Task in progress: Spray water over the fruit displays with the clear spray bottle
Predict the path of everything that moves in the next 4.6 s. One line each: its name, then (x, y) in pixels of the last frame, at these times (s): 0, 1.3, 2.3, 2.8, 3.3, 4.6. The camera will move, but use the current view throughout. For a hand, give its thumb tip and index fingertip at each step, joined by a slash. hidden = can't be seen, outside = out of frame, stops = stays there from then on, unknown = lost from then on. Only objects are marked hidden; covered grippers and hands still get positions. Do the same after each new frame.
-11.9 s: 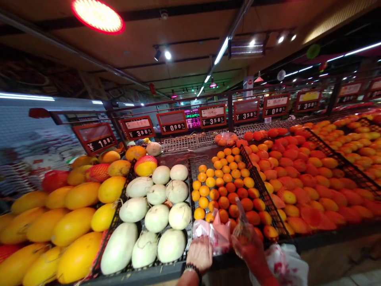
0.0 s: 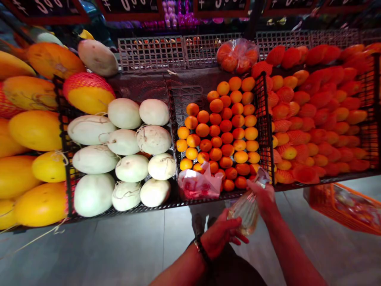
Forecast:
clear spray bottle: (247, 208) (239, 232) (115, 203) (113, 172) (121, 237) outside
left hand: (240, 218)/(241, 212) (235, 244)/(234, 234) (90, 235)/(127, 205) (98, 195)/(118, 178) (109, 277)/(136, 236) outside/(121, 271)
right hand: (246, 180)/(250, 184) (233, 201)/(237, 196) (107, 172)/(124, 170) (103, 139)/(121, 140) (106, 213)/(129, 209) (64, 272)/(82, 254)

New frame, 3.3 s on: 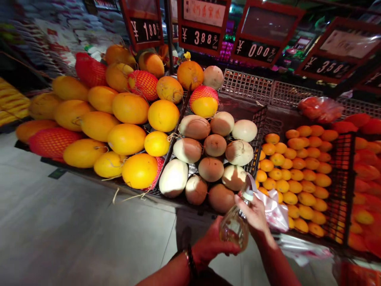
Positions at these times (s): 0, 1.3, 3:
clear spray bottle: (237, 222) (216, 262) (187, 160)
left hand: (242, 254)/(233, 227) outside/(221, 255) (186, 178)/(193, 165)
right hand: (235, 196)/(237, 200) (209, 231)/(205, 222) (186, 136)/(186, 140)

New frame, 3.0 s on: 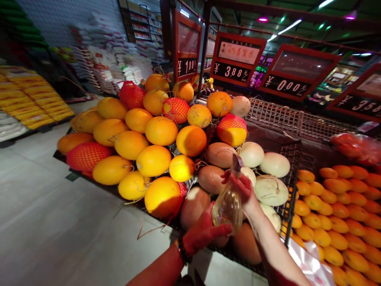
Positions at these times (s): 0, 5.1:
clear spray bottle: (229, 203) (162, 136)
right hand: (230, 175)/(226, 176) (165, 107)/(173, 119)

